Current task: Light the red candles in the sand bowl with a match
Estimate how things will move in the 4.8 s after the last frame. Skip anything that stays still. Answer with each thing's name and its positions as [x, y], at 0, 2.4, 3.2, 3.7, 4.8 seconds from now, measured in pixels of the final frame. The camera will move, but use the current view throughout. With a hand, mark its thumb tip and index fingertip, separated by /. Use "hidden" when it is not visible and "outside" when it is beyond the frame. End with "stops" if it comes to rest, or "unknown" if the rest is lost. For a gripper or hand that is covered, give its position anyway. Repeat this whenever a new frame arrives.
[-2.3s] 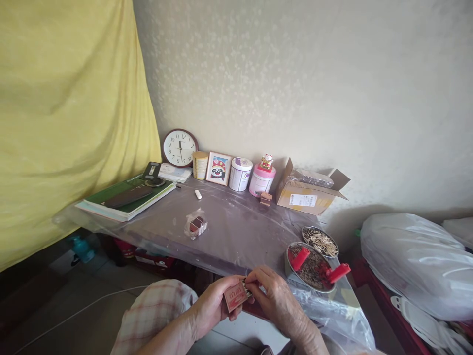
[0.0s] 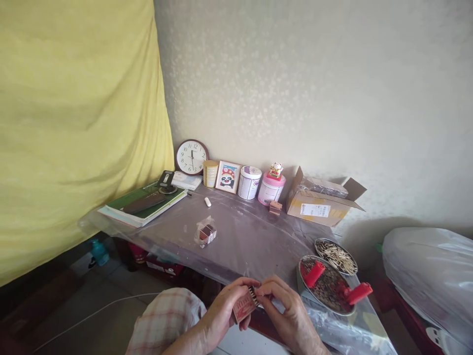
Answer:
red matchbox: [245, 305] [278, 296] [282, 297] [281, 298] [280, 306]
left hand: [247, 285]/[259, 287] [275, 301]/[272, 289] [278, 298]/[276, 290] [279, 299]/[277, 294] [277, 303]/[274, 300]
right hand: [260, 295]/[257, 302] [293, 312]/[291, 303] [299, 317]/[299, 311] [303, 320]/[300, 316] unknown

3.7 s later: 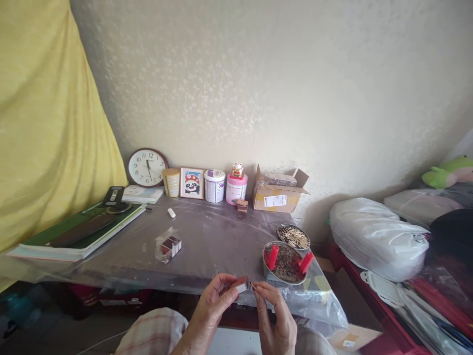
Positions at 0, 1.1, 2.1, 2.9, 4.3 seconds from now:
red matchbox: [241, 285] [237, 292] [233, 292] [234, 285] [234, 286]
wooden matchstick: [251, 285] hidden [291, 258] [283, 250] [282, 249]
left hand: [238, 286]/[238, 283] [232, 290]/[233, 289] [229, 289]/[232, 290] [229, 282]/[234, 285] [229, 283]/[233, 285]

